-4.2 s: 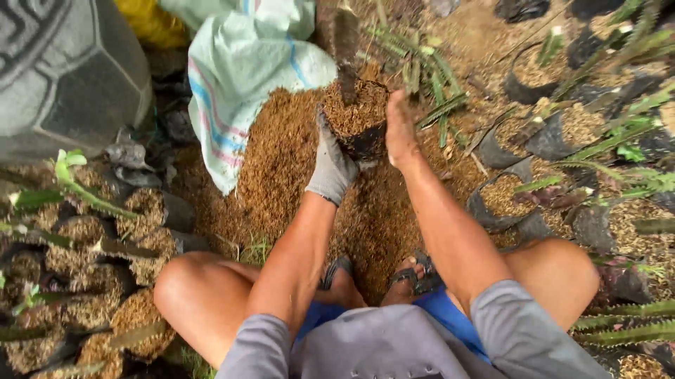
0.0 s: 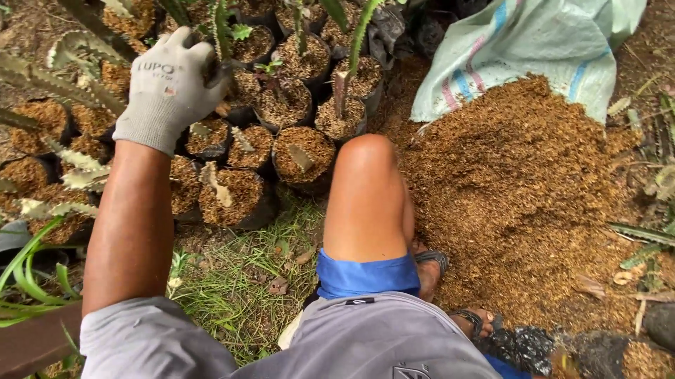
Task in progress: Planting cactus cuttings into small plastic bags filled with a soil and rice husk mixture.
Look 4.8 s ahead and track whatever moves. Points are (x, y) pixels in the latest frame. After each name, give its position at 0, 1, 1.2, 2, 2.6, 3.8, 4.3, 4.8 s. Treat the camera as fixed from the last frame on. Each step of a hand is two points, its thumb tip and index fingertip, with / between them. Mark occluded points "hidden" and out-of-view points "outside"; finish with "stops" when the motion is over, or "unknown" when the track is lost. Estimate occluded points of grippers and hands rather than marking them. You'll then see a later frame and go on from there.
black plastic planting bag: hidden (511, 366) (514, 367) (622, 240) (589, 221) (535, 219) (488, 172) (504, 161)
left hand: (219, 73)/(202, 68) (526, 260)/(525, 246) (534, 259)/(536, 246) (583, 206)/(588, 205) (565, 179)/(558, 183) (521, 198)/(523, 190) (487, 146)/(479, 143) (502, 144)/(499, 129)

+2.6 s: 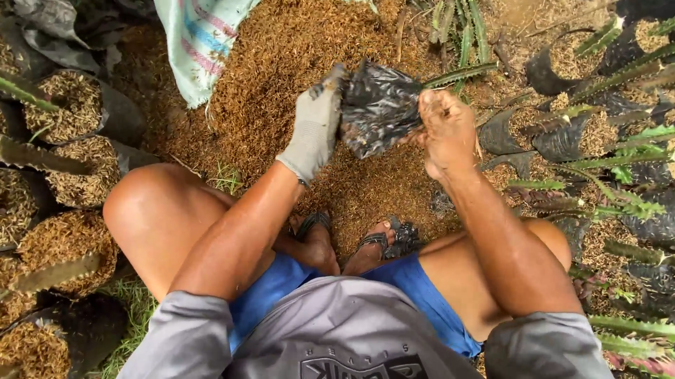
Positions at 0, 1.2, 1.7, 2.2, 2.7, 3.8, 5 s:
black plastic planting bag: (380, 108) (344, 130) (274, 109) (288, 82) (283, 83) (316, 134) (316, 145)
left hand: (338, 77)/(341, 81) (320, 117)/(320, 106) (250, 83)/(244, 81) (271, 66)/(260, 49) (298, 106)/(292, 95) (316, 141)/(311, 127) (307, 144)/(288, 138)
right hand: (428, 94)/(428, 106) (376, 119)/(368, 109) (329, 80)/(358, 43) (351, 85)/(365, 76) (314, 111)/(310, 115) (323, 138)/(321, 130) (338, 124)/(332, 123)

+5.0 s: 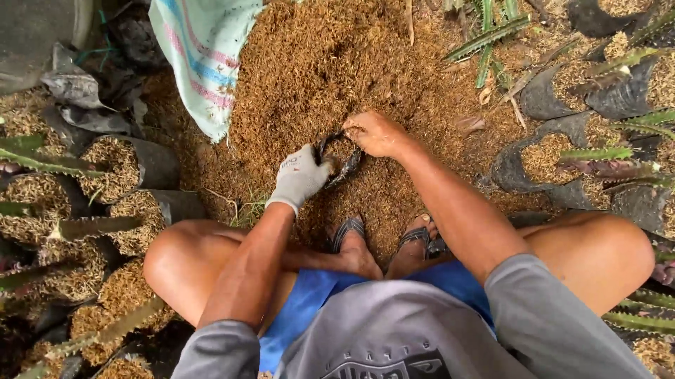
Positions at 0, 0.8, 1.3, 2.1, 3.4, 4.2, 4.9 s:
black plastic planting bag: (339, 158) (331, 165) (335, 172) (333, 162) (322, 154) (315, 168) (343, 189)
green cactus cutting: (487, 39) (487, 39) (487, 39) (487, 39) (482, 32) (387, 116) (392, 154)
left hand: (329, 161)/(310, 156) (322, 139)/(312, 156) (315, 166)/(299, 178) (317, 161)/(304, 160) (301, 140)/(298, 135) (297, 155)/(280, 128) (383, 174)/(375, 146)
right hand: (356, 132)/(349, 131) (348, 157)/(337, 116) (356, 153)/(347, 138) (347, 181)/(343, 163) (510, 16)/(525, 8) (441, 83)/(445, 67) (435, 115)/(440, 102)

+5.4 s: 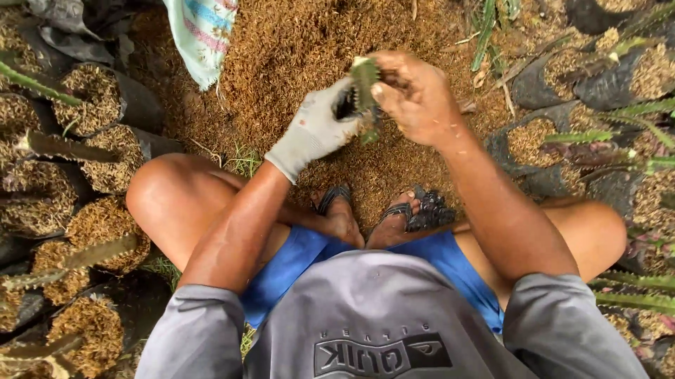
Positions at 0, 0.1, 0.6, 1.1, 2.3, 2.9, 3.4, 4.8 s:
black plastic planting bag: (346, 134) (346, 134) (338, 146) stops
green cactus cutting: (366, 97) (350, 84) (353, 106) (364, 118) (366, 151) (372, 95) (337, 96) (370, 96)
left hand: (359, 109)/(354, 89) (350, 106)/(345, 87) (330, 126)/(333, 107) (324, 145)/(331, 127) (317, 159)/(329, 152) (326, 137)/(334, 123) (321, 130)/(318, 126) (321, 132)/(314, 130)
right hand: (398, 90)/(397, 82) (385, 86)/(384, 79) (357, 129)/(354, 129) (355, 125)/(351, 118) (352, 121)/(338, 97) (392, 113)/(406, 97) (364, 111)/(373, 100) (375, 115)/(374, 105)

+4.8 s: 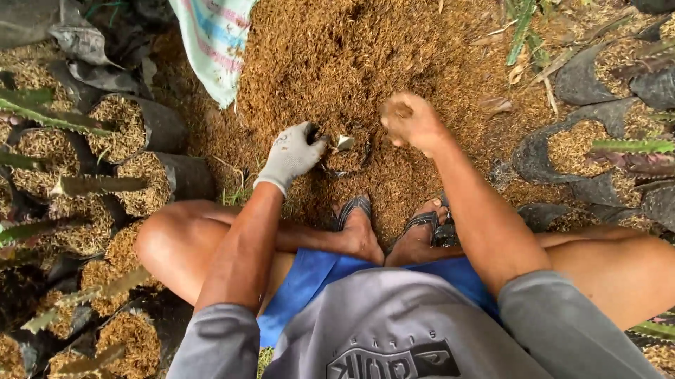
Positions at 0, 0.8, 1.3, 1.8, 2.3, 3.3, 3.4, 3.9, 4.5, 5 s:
green cactus cutting: (344, 144) (344, 144) (344, 144) (344, 144) (344, 144) (348, 159) (348, 161) (341, 163) (341, 136) (333, 140)
left hand: (327, 143)/(321, 140) (323, 140)/(317, 127) (325, 142)/(322, 138) (330, 148)/(319, 125) (327, 146)/(315, 120) (350, 198)/(348, 168) (351, 198)/(349, 167) (355, 201)/(354, 166) (346, 151)/(342, 125) (331, 155)/(331, 129)
right hand: (384, 121)/(383, 109) (353, 126)/(341, 107) (368, 140)/(366, 123) (360, 137)/(359, 117) (375, 136)/(369, 123) (389, 91)/(383, 86) (362, 122)/(349, 107) (339, 127)/(337, 117) (389, 132)/(396, 122) (379, 149)/(382, 125)

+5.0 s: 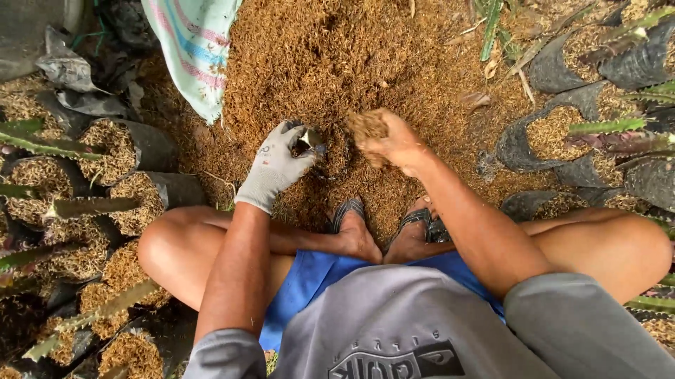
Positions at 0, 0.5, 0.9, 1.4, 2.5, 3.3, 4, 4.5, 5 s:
green cactus cutting: (310, 139) (314, 142) (324, 152) (331, 163) (331, 163) (326, 151) (339, 156) (349, 165) (349, 165)
left hand: (313, 154)/(311, 129) (317, 163)/(315, 134) (330, 166)/(324, 136) (309, 142)/(296, 122) (314, 146)/(312, 137) (332, 164)/(323, 132) (336, 172)/(328, 145) (342, 175)/(329, 148) (323, 156)/(311, 139)
right hand: (362, 144)/(364, 121) (350, 150)/(346, 125) (350, 153)/(350, 129) (358, 136)/(356, 126) (352, 139)/(357, 136) (346, 155)/(353, 139) (350, 147)/(353, 131) (359, 157)/(364, 139) (403, 142)/(424, 121)

